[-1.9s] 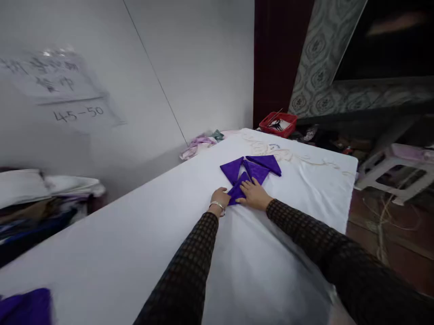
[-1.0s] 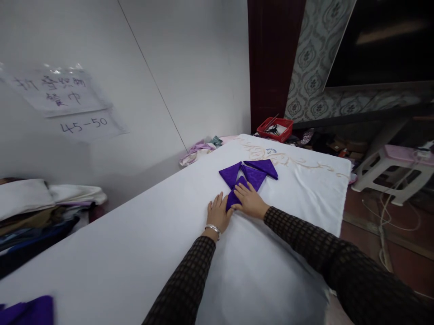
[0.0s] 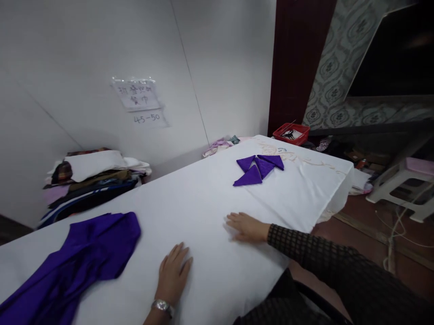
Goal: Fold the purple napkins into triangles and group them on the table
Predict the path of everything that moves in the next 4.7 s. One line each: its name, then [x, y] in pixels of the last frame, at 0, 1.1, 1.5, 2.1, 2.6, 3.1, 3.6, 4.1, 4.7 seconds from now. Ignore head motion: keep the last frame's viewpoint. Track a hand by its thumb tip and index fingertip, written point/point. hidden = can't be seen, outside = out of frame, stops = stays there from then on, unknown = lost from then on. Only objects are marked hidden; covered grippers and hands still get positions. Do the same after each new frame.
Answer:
left hand: [188, 259]/[189, 250] [239, 185]/[234, 181] [239, 185]/[237, 184] [236, 180]/[237, 184] [237, 183]/[237, 186] [235, 183]/[235, 183] [234, 185]/[238, 184] [232, 183]/[233, 180] [203, 226]/[206, 224]
right hand: [233, 240]/[225, 224] [245, 185]/[244, 178] [245, 186]/[244, 179] [244, 186]/[244, 179] [244, 180]/[246, 174] [246, 176]/[249, 171] [243, 178]/[246, 171] [242, 184]/[244, 176] [222, 239]/[215, 224]

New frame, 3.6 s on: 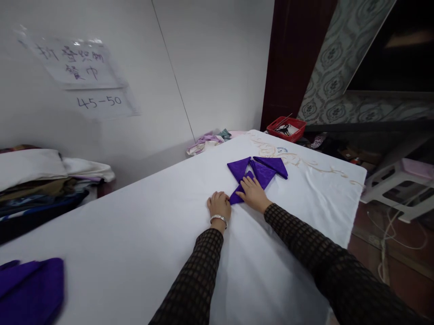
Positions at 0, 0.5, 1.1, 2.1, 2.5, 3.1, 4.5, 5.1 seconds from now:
purple napkin: hidden hidden hidden outside outside outside outside [161, 313]
left hand: [225, 201]/[230, 199] [223, 200]/[224, 195] [175, 287]/[181, 279] outside unknown
right hand: [238, 192]/[241, 181] [236, 203]/[239, 190] [206, 316]/[195, 284] outside outside [165, 300]/[166, 270] [194, 259]/[195, 228] [185, 302]/[168, 299]

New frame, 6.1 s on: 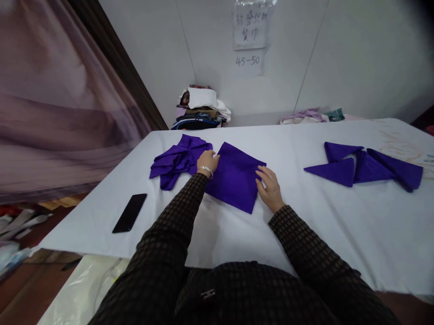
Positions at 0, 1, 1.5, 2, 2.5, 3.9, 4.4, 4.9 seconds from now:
purple napkin: [235, 177] [236, 185] [236, 185] [231, 181] [263, 174] [246, 206] [240, 205] [234, 201]
left hand: [219, 156]/[216, 156] [209, 191]/[209, 191] [216, 188]/[217, 187] [243, 193]/[244, 183] [217, 189]/[213, 182] [196, 198]/[192, 192] [198, 185]/[198, 186] [199, 182]/[196, 183]
right hand: [258, 181]/[254, 172] [250, 193]/[249, 192] [251, 190]/[249, 192] [235, 206]/[239, 179] [305, 168]/[306, 167] [317, 207]/[316, 199] [288, 175]/[287, 170] [289, 174]/[289, 173]

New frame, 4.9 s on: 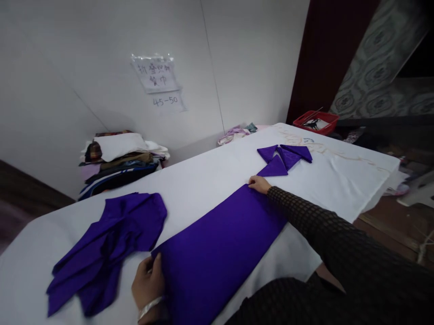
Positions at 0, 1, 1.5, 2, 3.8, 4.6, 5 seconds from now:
purple napkin: [217, 246] [217, 260] [226, 256] [229, 259] [229, 246] [232, 241] [228, 242]
left hand: [163, 253]/[158, 259] [142, 293]/[141, 291] outside outside outside [162, 254]/[160, 263] [161, 248]/[161, 253]
right hand: [250, 186]/[249, 185] [260, 182]/[256, 181] [244, 248]/[217, 247] [287, 260]/[276, 259] [319, 208]/[307, 203] [265, 193]/[271, 195] [259, 190]/[261, 192]

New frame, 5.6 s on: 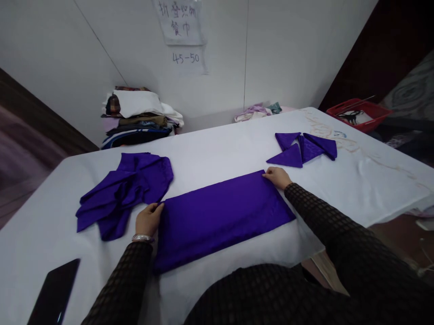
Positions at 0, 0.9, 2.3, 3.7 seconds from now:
purple napkin: [218, 218] [230, 215] [236, 212] [239, 211]
left hand: [164, 205]/[163, 208] [165, 204]/[167, 208] [169, 205]/[170, 205] [174, 201]/[175, 201]
right hand: [263, 174]/[266, 177] [257, 200]/[253, 190] [267, 174]/[270, 176] [274, 172]/[274, 173]

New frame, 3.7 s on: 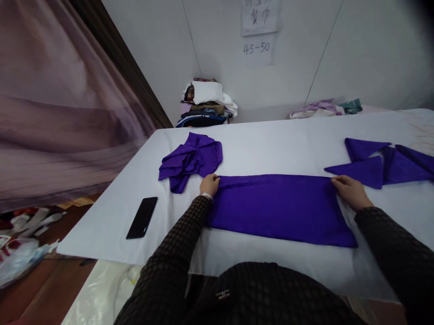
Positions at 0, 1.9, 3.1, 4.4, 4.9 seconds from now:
purple napkin: [277, 208] [252, 202] [272, 207] [261, 203] [260, 203]
left hand: [219, 178]/[219, 179] [214, 175]/[211, 171] [206, 222]/[205, 213] [211, 218]/[202, 205] [209, 217]/[203, 207]
right hand: [331, 180]/[331, 183] [317, 171]/[314, 167] [350, 235]/[347, 224] [346, 227]/[343, 216] [343, 230]/[338, 218]

